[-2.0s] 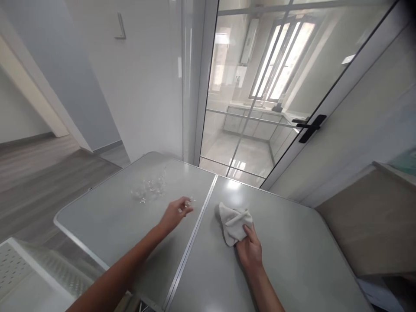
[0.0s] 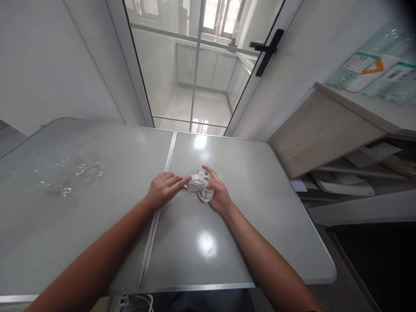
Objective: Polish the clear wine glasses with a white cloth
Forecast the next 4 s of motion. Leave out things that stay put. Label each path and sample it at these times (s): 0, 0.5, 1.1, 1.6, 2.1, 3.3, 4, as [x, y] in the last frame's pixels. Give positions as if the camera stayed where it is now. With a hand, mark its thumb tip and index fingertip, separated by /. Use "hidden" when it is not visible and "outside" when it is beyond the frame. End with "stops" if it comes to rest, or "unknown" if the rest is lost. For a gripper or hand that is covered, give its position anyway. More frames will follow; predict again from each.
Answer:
right hand: [205, 185]/[203, 167] [205, 194]/[203, 169] [204, 193]/[202, 173] [205, 196]/[198, 170] [204, 194]/[201, 167] [208, 191]/[206, 167] [207, 192]/[204, 167]

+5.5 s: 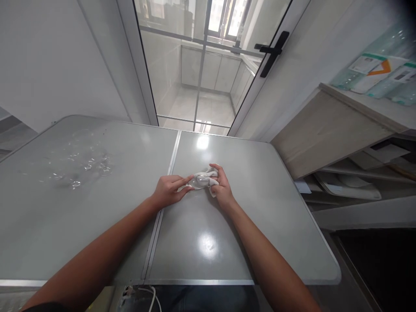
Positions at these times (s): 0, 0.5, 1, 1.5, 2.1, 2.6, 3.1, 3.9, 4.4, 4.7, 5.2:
white cloth: [207, 179] [208, 182] [208, 179] [198, 185] [205, 187] [203, 176] [194, 181] [200, 191] [204, 170] [205, 180] [220, 171]
clear wine glass: [200, 181] [200, 183] [199, 184] [198, 188] [196, 182] [198, 183] [192, 184] [196, 184] [194, 178] [196, 182] [206, 171]
left hand: [191, 188]/[194, 177] [193, 188]/[193, 177] [194, 191]/[190, 183] [193, 193]/[184, 186] [190, 183]/[175, 181] [193, 187]/[182, 184] [191, 189]/[180, 181] [191, 182]/[178, 180] [192, 182]/[185, 177] stops
right hand: [211, 190]/[210, 166] [211, 190]/[208, 177] [214, 185]/[208, 173] [216, 195]/[207, 192] [209, 183]/[202, 176] [211, 182]/[206, 167] [210, 193]/[206, 205] [210, 187]/[201, 182] [203, 187]/[201, 168] [204, 183]/[203, 171] [219, 171]/[220, 165]

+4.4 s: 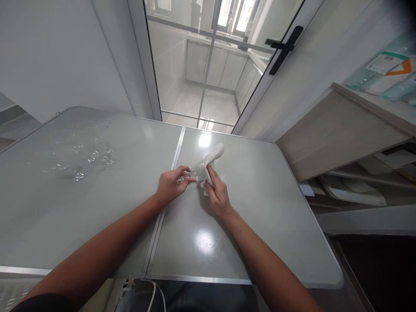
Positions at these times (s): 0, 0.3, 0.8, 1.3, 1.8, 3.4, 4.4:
white cloth: [209, 167] [209, 177] [225, 169] [193, 179] [200, 192] [205, 179] [193, 194]
clear wine glass: [198, 175] [200, 179] [211, 169] [192, 181] [194, 186] [210, 168] [195, 179]
left hand: [195, 179]/[189, 174] [196, 180]/[190, 175] [195, 180]/[191, 174] [191, 179]/[190, 176] [189, 180]/[189, 182] [195, 176]/[195, 175] [189, 177]/[197, 164]
right hand: [207, 184]/[206, 165] [208, 181]/[208, 168] [224, 169]/[225, 163] [192, 192]/[190, 174] [196, 196]/[199, 196] [212, 175]/[201, 172] [201, 183]/[194, 187]

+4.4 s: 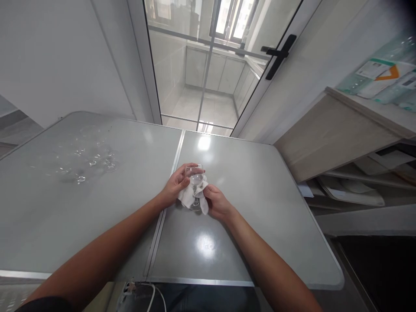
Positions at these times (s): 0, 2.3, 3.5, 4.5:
white cloth: [194, 195] [193, 198] [198, 187] [198, 203]
clear wine glass: [195, 180] [188, 180] [188, 174] [189, 178]
left hand: [190, 178]/[197, 166] [180, 185]/[192, 167] [188, 180]/[192, 164] [182, 188]/[194, 169]
right hand: [202, 185]/[194, 189] [197, 187]/[193, 190] [194, 189]/[194, 188] [199, 189]/[194, 194]

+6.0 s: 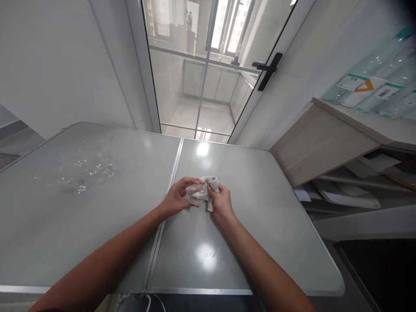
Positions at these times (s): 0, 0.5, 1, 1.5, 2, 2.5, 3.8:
white cloth: [208, 191] [212, 190] [214, 190] [199, 194] [196, 196] [198, 199] [240, 183]
clear wine glass: [196, 192] [196, 193] [195, 189] [191, 184] [183, 175] [194, 180] [253, 170]
left hand: [201, 208]/[198, 185] [201, 208]/[198, 186] [200, 203]/[196, 181] [192, 189]/[194, 173] [188, 182]/[181, 164] [197, 190]/[191, 168] [182, 173]/[184, 173]
right hand: [207, 185]/[207, 185] [208, 185]/[210, 183] [210, 183]/[212, 181] [196, 191]/[193, 189] [202, 205]/[192, 186] [200, 213]/[188, 192] [241, 189]/[242, 182]

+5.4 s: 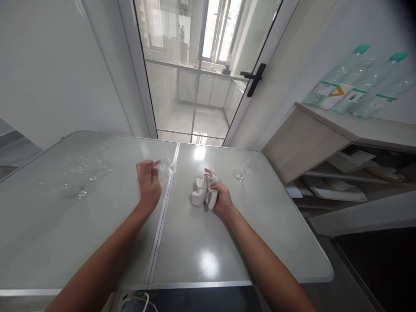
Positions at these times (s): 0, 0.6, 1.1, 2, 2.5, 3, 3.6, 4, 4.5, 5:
white cloth: [204, 192] [201, 191] [201, 192] [198, 194] [215, 176] [203, 186] [206, 185] [208, 191] [204, 188] [202, 191]
clear wine glass: [165, 167] [179, 182] [182, 189] [186, 189] [196, 181] [196, 188] stops
left hand: [156, 166]/[157, 166] [170, 169]/[181, 173] [194, 190]/[188, 182] [189, 190]/[186, 181] [190, 189]/[191, 172] [193, 197]/[197, 188] [196, 197]/[194, 184] [198, 198]/[196, 186] [196, 195]/[198, 191] [194, 197]/[193, 185]
right hand: [211, 185]/[205, 172] [206, 186]/[204, 177] [212, 175]/[199, 181] [203, 184]/[203, 182] [218, 177]/[219, 175] [204, 187]/[204, 172] [203, 195]/[197, 180] [210, 180]/[204, 180] [202, 198]/[195, 195] [205, 182]/[202, 178]

